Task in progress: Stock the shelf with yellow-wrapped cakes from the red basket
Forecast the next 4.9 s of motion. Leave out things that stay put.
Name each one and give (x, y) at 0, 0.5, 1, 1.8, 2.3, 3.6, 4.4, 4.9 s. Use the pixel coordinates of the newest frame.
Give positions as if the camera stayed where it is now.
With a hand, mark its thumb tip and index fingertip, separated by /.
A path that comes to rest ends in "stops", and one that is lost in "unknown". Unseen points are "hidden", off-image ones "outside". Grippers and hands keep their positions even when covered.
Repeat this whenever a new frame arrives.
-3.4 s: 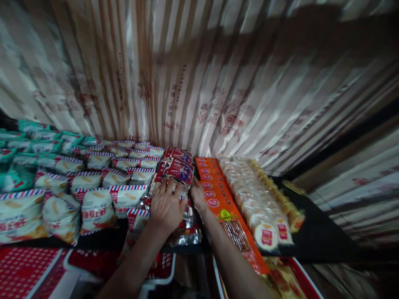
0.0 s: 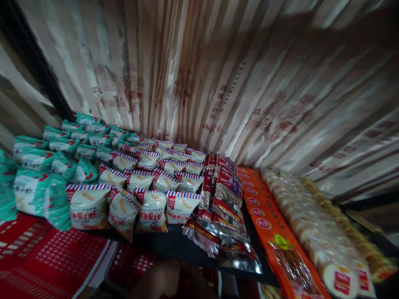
white snack bag with striped edges: hidden hidden (179, 284) outside (173, 257) (177, 224) (174, 229) (174, 229)

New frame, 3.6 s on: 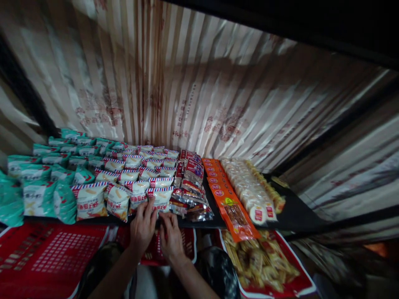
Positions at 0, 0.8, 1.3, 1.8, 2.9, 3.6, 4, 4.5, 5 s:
right hand: (164, 226)/(159, 212) (195, 244)/(190, 235) (211, 277)/(201, 266) (230, 242)/(222, 230) (195, 167)/(199, 160) (183, 168)/(182, 161) (181, 169)/(179, 162) (193, 161)/(190, 158) (203, 179)/(200, 176)

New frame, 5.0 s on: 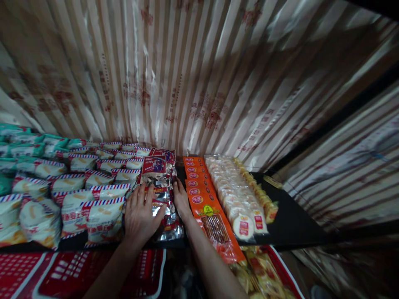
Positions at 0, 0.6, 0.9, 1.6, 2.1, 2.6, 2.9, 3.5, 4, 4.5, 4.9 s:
stack of orange snack packets: (205, 204) (205, 204) (207, 204) (203, 206) (203, 206) (199, 205) stops
left hand: (163, 203)/(152, 185) (161, 202)/(152, 185) (161, 203)/(153, 186) (159, 204)/(154, 185) (160, 204)/(153, 187) (160, 204)/(153, 187) (160, 205)/(154, 187) (165, 209)/(161, 189) (212, 246)/(214, 226) (209, 246)/(210, 226) (210, 244)/(209, 228)
right hand: (176, 181)/(176, 177) (175, 183)/(175, 180) (188, 192)/(190, 182) (193, 200)/(199, 189) (192, 199)/(199, 188) (188, 197)/(196, 187) (188, 192)/(199, 179) (189, 184)/(199, 175) stops

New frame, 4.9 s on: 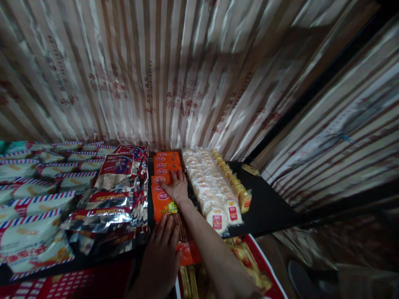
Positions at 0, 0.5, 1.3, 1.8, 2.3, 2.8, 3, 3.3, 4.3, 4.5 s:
left hand: (179, 245)/(179, 226) (175, 245)/(171, 221) (177, 248)/(175, 222) (176, 249)/(177, 224) (175, 246)/(174, 221) stops
right hand: (161, 181)/(172, 171) (156, 179)/(167, 170) (154, 182)/(156, 173) (168, 172)/(175, 166) (166, 173)/(172, 168) (155, 169)/(160, 160) (153, 170)/(157, 164) (157, 169)/(164, 162) stops

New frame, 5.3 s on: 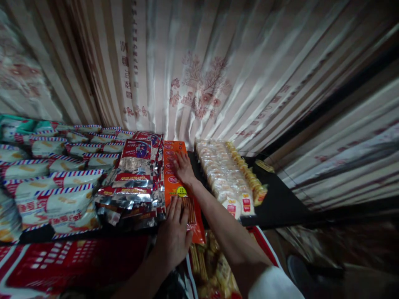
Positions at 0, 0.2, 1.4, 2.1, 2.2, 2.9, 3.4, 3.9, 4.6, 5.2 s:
right hand: (175, 162)/(175, 154) (189, 170)/(188, 163) (195, 181)/(191, 174) (194, 169)/(191, 171) (194, 170)/(190, 172) (189, 169)/(189, 173) (190, 172)/(192, 168) (192, 176)/(191, 168) (172, 175)/(179, 164) (171, 176)/(176, 164)

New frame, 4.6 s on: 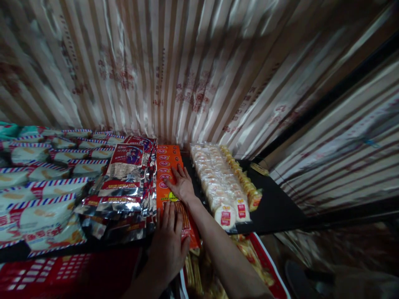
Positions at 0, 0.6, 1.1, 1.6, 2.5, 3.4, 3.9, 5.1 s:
right hand: (164, 180)/(172, 168) (164, 181)/(170, 168) (169, 179)/(175, 168) (164, 176)/(164, 164) (159, 174)/(160, 166) (157, 175)/(155, 167) (163, 167)/(163, 159) (185, 196)/(182, 187)

